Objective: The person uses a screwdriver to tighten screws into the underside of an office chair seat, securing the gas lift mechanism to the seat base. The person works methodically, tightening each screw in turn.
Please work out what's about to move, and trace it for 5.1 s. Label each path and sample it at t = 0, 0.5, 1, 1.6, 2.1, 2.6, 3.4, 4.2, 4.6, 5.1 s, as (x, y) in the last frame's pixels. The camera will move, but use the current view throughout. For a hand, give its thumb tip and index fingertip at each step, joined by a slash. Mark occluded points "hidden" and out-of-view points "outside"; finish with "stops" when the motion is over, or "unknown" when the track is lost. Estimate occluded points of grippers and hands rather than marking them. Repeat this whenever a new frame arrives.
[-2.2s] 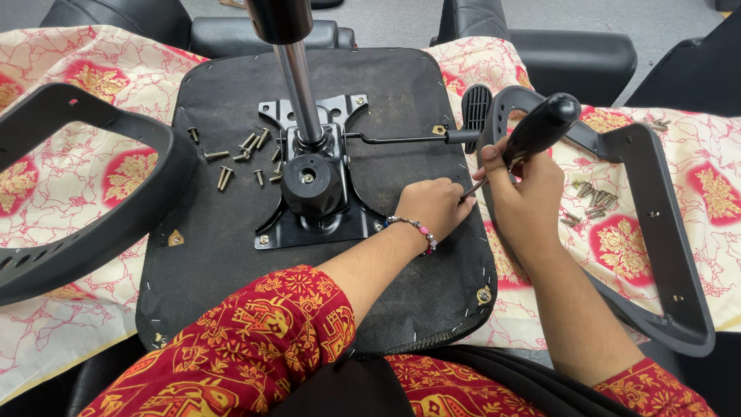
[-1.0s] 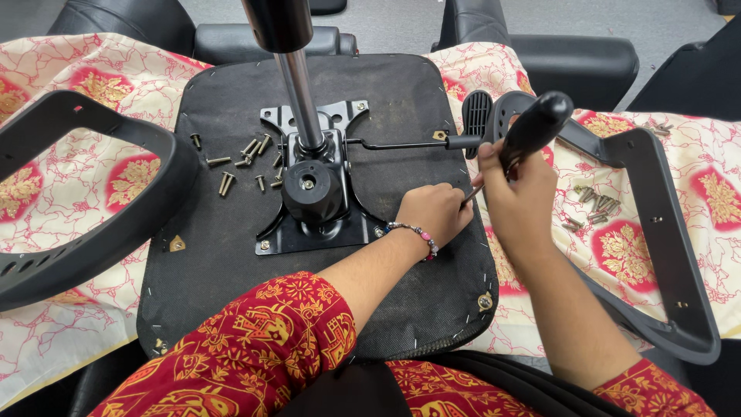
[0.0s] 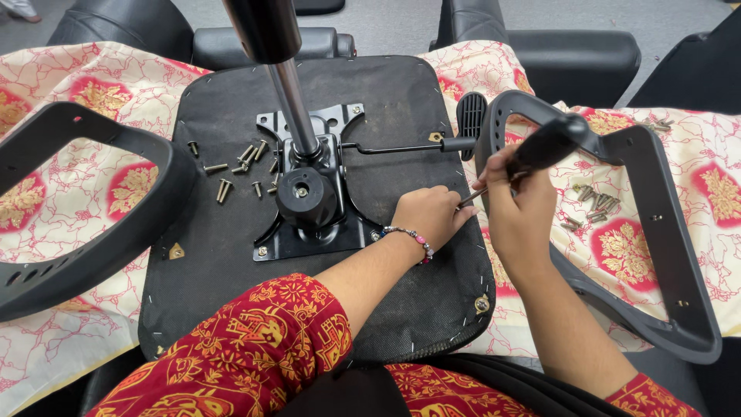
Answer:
black-handled screwdriver: (535, 153) (522, 161) (512, 150) (502, 150) (501, 157) (495, 130) (493, 128) (495, 136) (500, 147) (486, 130)
left hand: (474, 211)/(452, 211) (470, 208)/(453, 212) (470, 206)/(452, 214) (469, 211)/(454, 216) (462, 209)/(456, 211) (464, 205)/(459, 209) (473, 204)/(457, 210) (464, 212)/(453, 212) (459, 213)/(453, 216) (470, 203)/(456, 208)
right hand: (492, 158)/(494, 165) (481, 166)/(483, 171) (472, 161)/(478, 166) (478, 173)/(478, 167) (470, 174)/(481, 167) (462, 147)/(465, 151) (446, 155)/(463, 173) (455, 135)/(459, 171) (458, 138)/(463, 177) (457, 184)/(423, 149)

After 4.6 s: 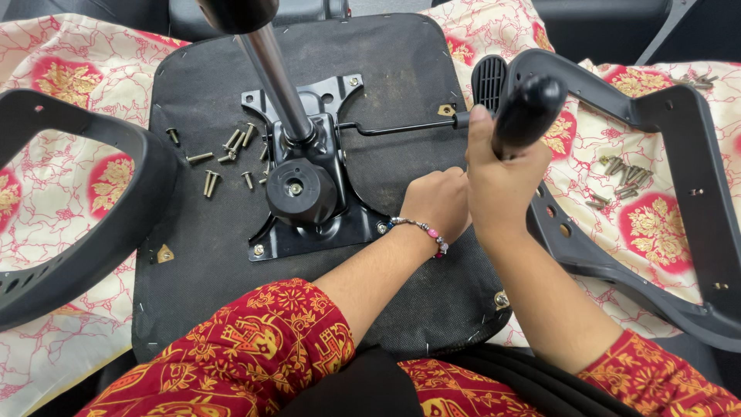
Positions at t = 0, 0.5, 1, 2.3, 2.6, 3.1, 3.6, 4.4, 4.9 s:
black-handled screwdriver: (520, 124) (506, 107) (510, 126) (536, 109) (541, 114) (544, 231) (538, 223) (595, 189) (582, 164)
left hand: (469, 195)/(463, 198) (482, 185)/(466, 189) (481, 185)/(463, 200) (484, 189)/(468, 192) (484, 190)/(469, 190) (485, 197)/(466, 199) (476, 199)/(469, 195) (483, 200)/(466, 190) (484, 196)/(466, 193)
right hand: (470, 114)/(476, 160) (471, 173)/(429, 131) (464, 176)/(459, 164) (491, 143)/(481, 122) (493, 143)/(489, 142) (514, 189)/(527, 169) (508, 186)/(515, 167) (529, 171)/(529, 180) (519, 159)/(522, 172)

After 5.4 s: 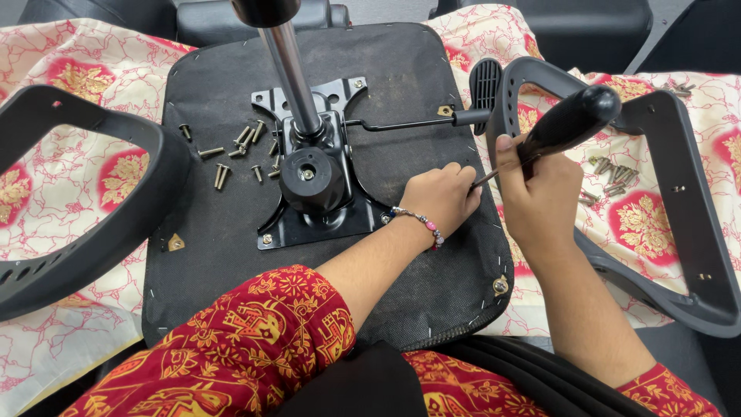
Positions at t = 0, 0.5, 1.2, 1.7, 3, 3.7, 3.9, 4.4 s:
black-handled screwdriver: (553, 132) (530, 113) (525, 113) (510, 125) (513, 102) (512, 113) (536, 111) (594, 138)
right hand: (500, 136)/(504, 159) (481, 132)/(480, 135) (482, 144)/(485, 136) (474, 145)/(482, 140) (478, 95)/(478, 108) (474, 156)/(468, 155) (475, 130)/(479, 152) (521, 144)/(520, 142)

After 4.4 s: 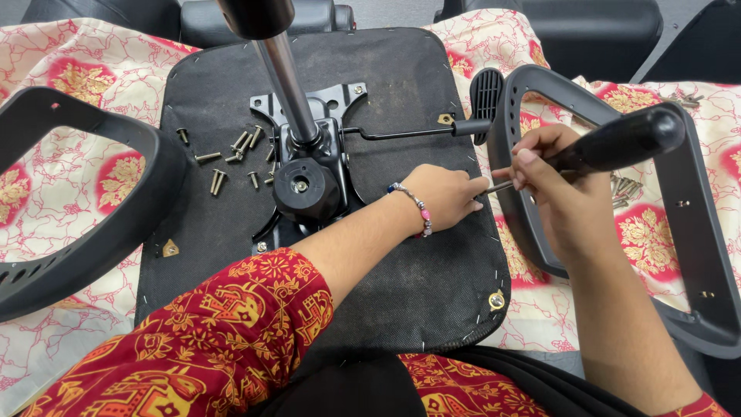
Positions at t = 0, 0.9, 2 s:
black-handled screwdriver: (596, 151) (552, 133) (515, 117)
right hand: (521, 155)/(520, 152) (499, 133)/(499, 156) (458, 155)/(442, 149)

